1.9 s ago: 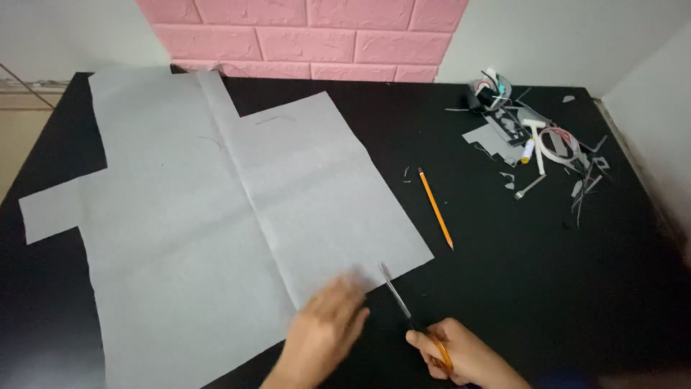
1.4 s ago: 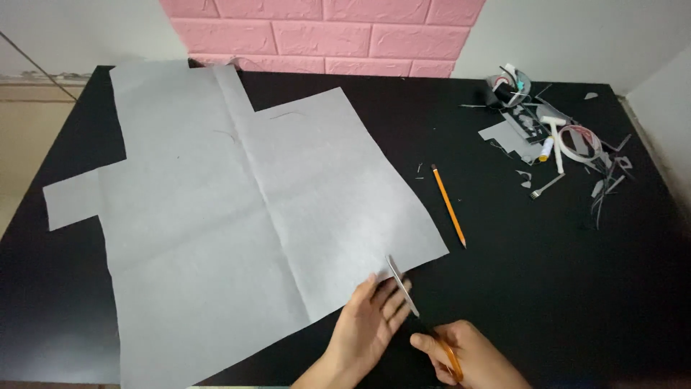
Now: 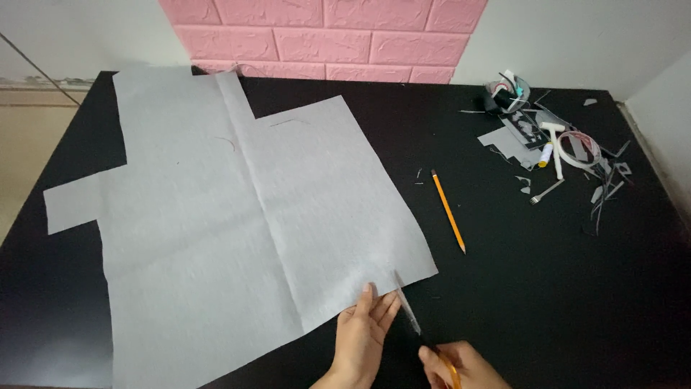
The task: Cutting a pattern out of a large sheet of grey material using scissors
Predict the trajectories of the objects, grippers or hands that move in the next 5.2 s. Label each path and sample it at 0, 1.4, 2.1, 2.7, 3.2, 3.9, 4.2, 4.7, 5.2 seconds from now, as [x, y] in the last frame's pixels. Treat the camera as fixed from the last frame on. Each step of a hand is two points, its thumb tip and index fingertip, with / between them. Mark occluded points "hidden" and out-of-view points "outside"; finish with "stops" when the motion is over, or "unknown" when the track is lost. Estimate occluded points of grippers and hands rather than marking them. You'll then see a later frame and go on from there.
orange-handled scissors: [421, 335] [415, 335] [416, 334] [418, 336] [417, 335] [420, 348] [349, 375] [326, 377] [328, 375]
left hand: [366, 284]/[384, 290] [368, 288]/[383, 299] [369, 288]/[384, 298] [368, 288]/[378, 302] [369, 289]/[385, 298] [289, 327]/[304, 326] [273, 329]/[289, 330] [281, 331]/[297, 332] [282, 332]/[298, 336]
right hand: [424, 347]/[427, 370] [412, 349]/[426, 375] [413, 348]/[426, 376] [416, 357]/[422, 382] [419, 350]/[427, 376] [421, 359]/[424, 381] outside outside [320, 387]/outside

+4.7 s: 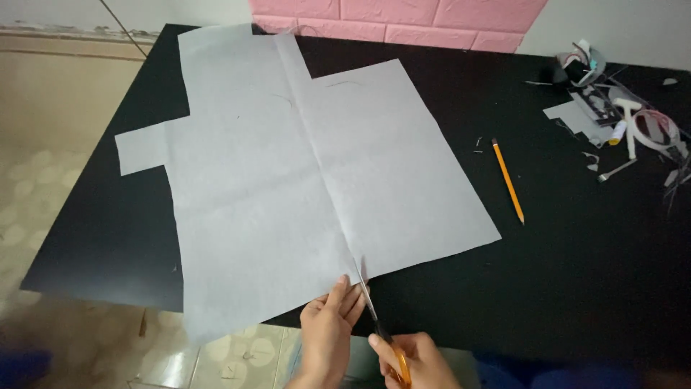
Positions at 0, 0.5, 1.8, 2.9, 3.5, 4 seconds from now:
orange-handled scissors: [379, 325] [380, 324] [374, 309] [365, 296] [365, 296] [361, 285]
left hand: [342, 276]/[355, 280] [342, 278]/[355, 284] [342, 278]/[355, 280] [342, 281]/[357, 293] [343, 281]/[357, 292] [343, 281]/[333, 316]
right hand: [370, 335]/[381, 367] [372, 334]/[384, 364] [362, 320]/[381, 358] [354, 305]/[370, 343] [352, 307]/[372, 341] [348, 293]/[369, 327]

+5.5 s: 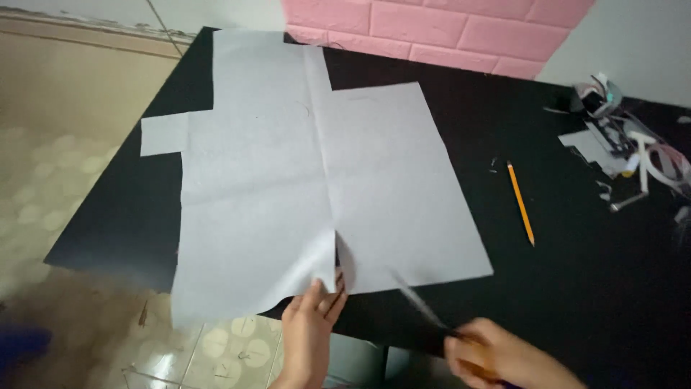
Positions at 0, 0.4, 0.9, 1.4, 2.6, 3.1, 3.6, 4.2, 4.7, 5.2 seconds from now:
large grey sheet of material: [299, 179] [287, 176] [294, 178] [298, 161] [337, 152] [335, 154] [318, 163] [314, 167] stops
orange-handled scissors: [445, 327] [513, 190] [441, 214] [432, 235] [442, 120] [463, 277] [451, 261] [518, 259] [466, 327] [527, 292]
left hand: [319, 277]/[338, 282] [354, 318]/[369, 343] [274, 256]/[237, 225] [253, 219]/[235, 185] outside [349, 279]/[372, 280] [414, 256]/[411, 269] [418, 277]/[422, 299] [330, 272]/[335, 239] [349, 248]/[343, 249]
right hand: [438, 323]/[443, 347] [487, 229]/[476, 226] [443, 233]/[427, 207] [432, 259]/[417, 238] [460, 135]/[462, 121] [479, 290]/[474, 255] [452, 284]/[456, 281] [517, 293]/[498, 261] [489, 331]/[461, 294] [515, 312]/[509, 283]

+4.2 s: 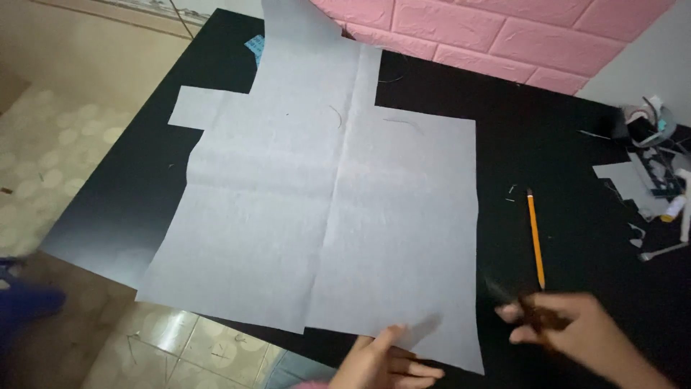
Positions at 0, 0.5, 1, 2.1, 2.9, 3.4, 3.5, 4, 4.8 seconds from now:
large grey sheet of material: [309, 184] [312, 180] [312, 186] [334, 208] [339, 209] [331, 191] [330, 193] [346, 191] [393, 178]
orange-handled scissors: [524, 306] [456, 369] [528, 346] [495, 363] [618, 378] [476, 309] [459, 318] [457, 242] [447, 247]
left hand: [407, 317]/[411, 336] [310, 305]/[321, 268] [337, 275]/[332, 274] [406, 306]/[406, 304] [349, 320]/[324, 258] [280, 284]/[292, 221] [273, 269]/[288, 210] [327, 194]/[305, 144] [331, 161]/[307, 162]
right hand: [516, 344]/[500, 304] [481, 378]/[456, 333] [510, 366]/[509, 331] [463, 372]/[472, 349] [554, 359]/[557, 342] [451, 334]/[461, 297] [438, 346]/[452, 309] [437, 269]/[445, 244] [435, 276]/[463, 280]

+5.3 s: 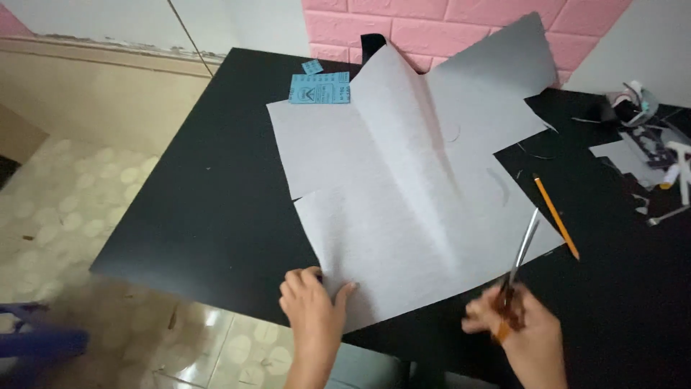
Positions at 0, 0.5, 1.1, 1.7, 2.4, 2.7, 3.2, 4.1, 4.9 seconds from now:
orange-handled scissors: [511, 281] [448, 343] [433, 366] [416, 370] [429, 345] [428, 347] [425, 350] stops
left hand: [350, 284]/[316, 274] [347, 295]/[347, 306] [345, 299]/[343, 263] [347, 298]/[343, 260] [344, 297]/[339, 259] [344, 296]/[337, 260] [343, 297]/[336, 260] [344, 298]/[337, 262] [342, 295]/[327, 261]
right hand: [481, 306]/[481, 297] [468, 355]/[451, 384] [454, 366]/[446, 388] [434, 369]/outside [442, 347]/[437, 380] [434, 350]/[436, 388] [429, 355]/[429, 388] [423, 355]/outside [415, 361]/outside

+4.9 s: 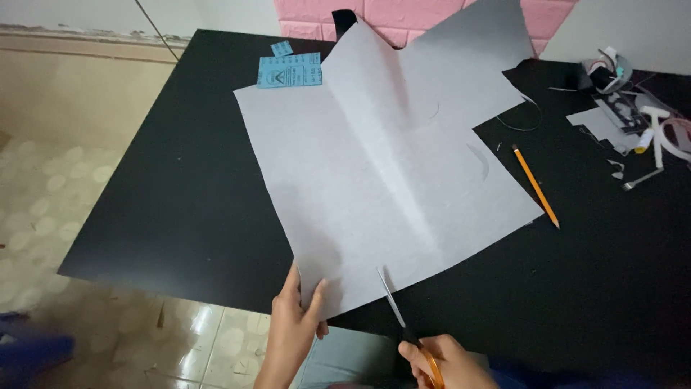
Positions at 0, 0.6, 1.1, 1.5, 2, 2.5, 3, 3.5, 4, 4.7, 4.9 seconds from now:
orange-handled scissors: [406, 330] [407, 330] [405, 330] [404, 329] [404, 329] [405, 330] [402, 329] [396, 316] [396, 317] [391, 306] [389, 305]
left hand: [322, 280]/[306, 247] [325, 290]/[303, 241] [327, 291]/[304, 242] [327, 290]/[304, 241] [326, 290]/[303, 241] [326, 290]/[303, 241] [325, 287]/[299, 239] stops
right hand: [402, 340]/[409, 368] [402, 341]/[415, 373] [406, 338]/[416, 360] [401, 338]/[412, 373] [405, 342]/[411, 369] [402, 345]/[413, 372] [397, 341]/[415, 371] [391, 331]/[411, 359] [388, 331]/[410, 358] [384, 319]/[407, 349] [382, 316]/[409, 348]

